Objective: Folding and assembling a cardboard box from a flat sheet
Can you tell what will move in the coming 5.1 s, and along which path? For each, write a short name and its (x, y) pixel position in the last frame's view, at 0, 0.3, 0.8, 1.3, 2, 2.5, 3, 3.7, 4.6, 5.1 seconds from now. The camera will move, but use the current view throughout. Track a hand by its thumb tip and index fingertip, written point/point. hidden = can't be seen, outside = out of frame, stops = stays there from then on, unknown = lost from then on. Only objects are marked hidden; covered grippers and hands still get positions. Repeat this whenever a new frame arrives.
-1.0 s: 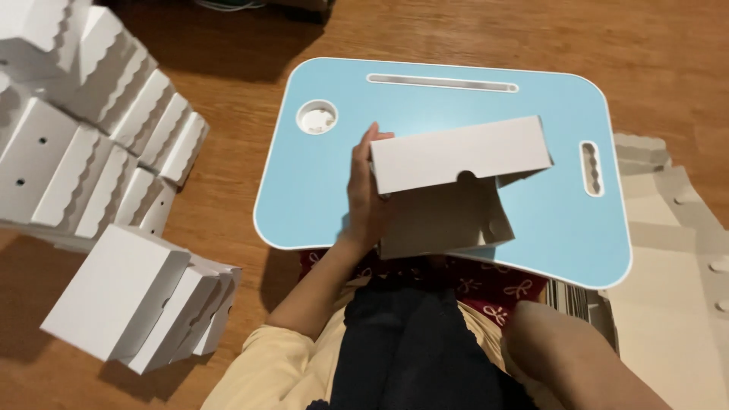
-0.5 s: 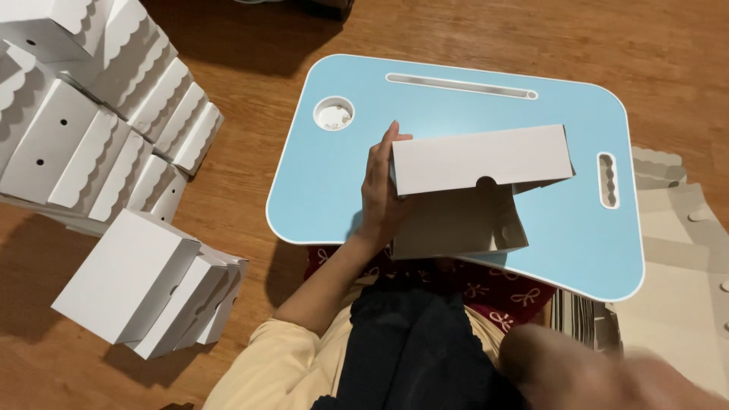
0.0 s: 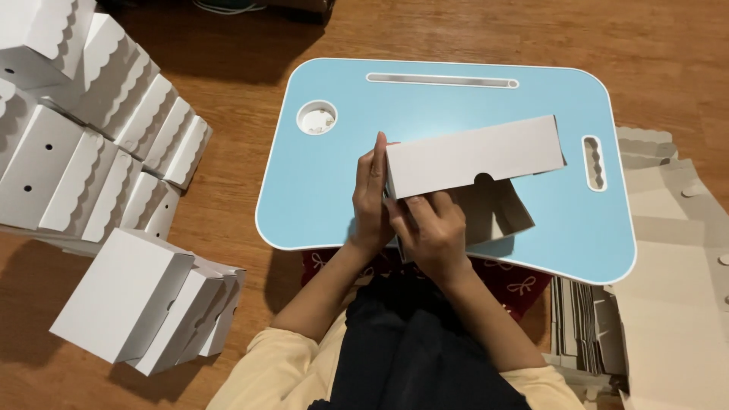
white cardboard box: (469, 186) (483, 177) (484, 175) (489, 174) (488, 161) (489, 164) (497, 177) (482, 183) (460, 193) (455, 207)
left hand: (408, 182)/(376, 143) (411, 184)/(396, 153) (395, 194)/(407, 182) (403, 194)/(402, 178) (415, 181)/(417, 172) (420, 183)/(417, 176) (427, 194)/(415, 189) (432, 204)/(400, 158) (386, 175)/(385, 130) (382, 180)/(390, 153)
right hand: (388, 201)/(399, 195) (416, 186)/(412, 188) (454, 174)/(442, 171) (444, 192)/(445, 189) (435, 188)/(437, 196) (443, 193)/(437, 200) (436, 185)/(443, 179) (435, 200)/(428, 188) (516, 184)/(512, 187) (514, 198)/(515, 175)

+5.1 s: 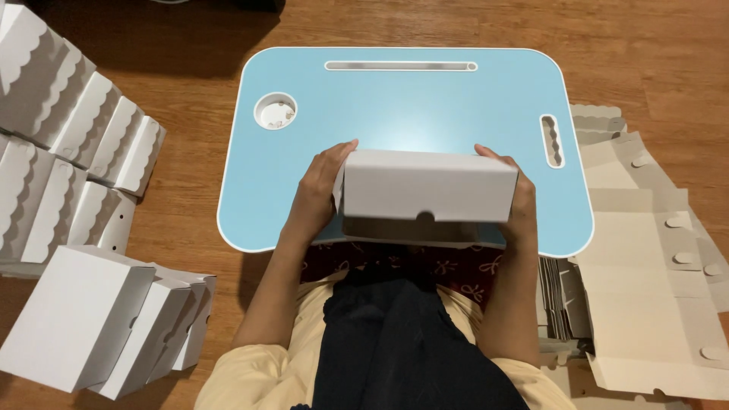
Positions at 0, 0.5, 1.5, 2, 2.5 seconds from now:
white cardboard box: (424, 194) (407, 206) (396, 178) (409, 157) (410, 153)
left hand: (348, 171)/(354, 142) (342, 185)/(352, 159) (341, 227)/(331, 175) (349, 199)/(332, 167) (335, 203)/(334, 191)
right hand: (481, 180)/(480, 157) (480, 234)/(488, 188) (448, 176)/(459, 148) (447, 204)/(457, 174) (457, 201)/(452, 183)

